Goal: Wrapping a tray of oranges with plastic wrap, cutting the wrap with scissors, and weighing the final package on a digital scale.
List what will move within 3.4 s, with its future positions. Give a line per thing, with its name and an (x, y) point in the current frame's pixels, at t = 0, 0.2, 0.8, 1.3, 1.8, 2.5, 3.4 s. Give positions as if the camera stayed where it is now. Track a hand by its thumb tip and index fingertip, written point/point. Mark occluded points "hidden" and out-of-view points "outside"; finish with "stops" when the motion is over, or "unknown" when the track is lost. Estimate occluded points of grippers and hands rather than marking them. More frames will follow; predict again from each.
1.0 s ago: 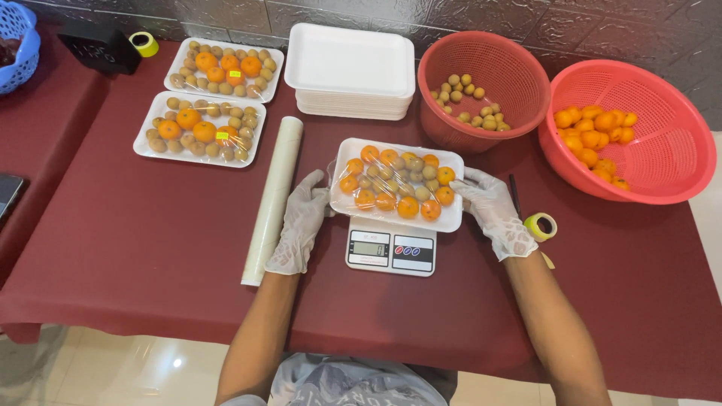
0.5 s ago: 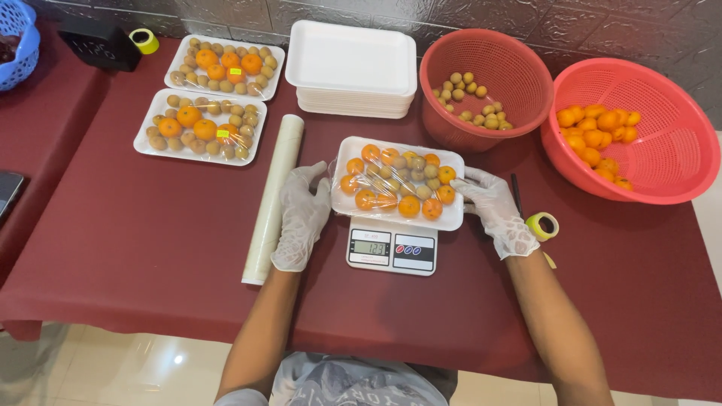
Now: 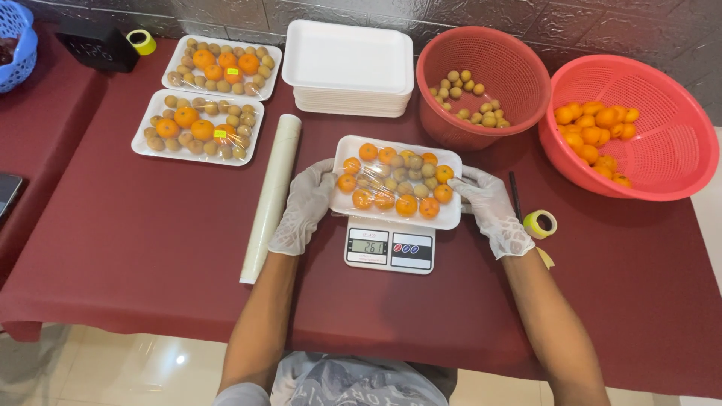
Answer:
roll of plastic wrap: (271, 198) (265, 198) (251, 197) stops
left hand: (343, 178)/(344, 164) (358, 217)/(342, 167) (348, 196)/(345, 175) (341, 194)/(333, 177) (350, 200)/(343, 178) (343, 194)/(338, 183) (328, 184)/(338, 187)
right hand: (446, 179)/(451, 167) (446, 179)/(451, 168) (447, 179)/(450, 167) (447, 179)/(449, 167) (445, 179)/(448, 167) (447, 181)/(451, 169) (464, 175)/(457, 172)

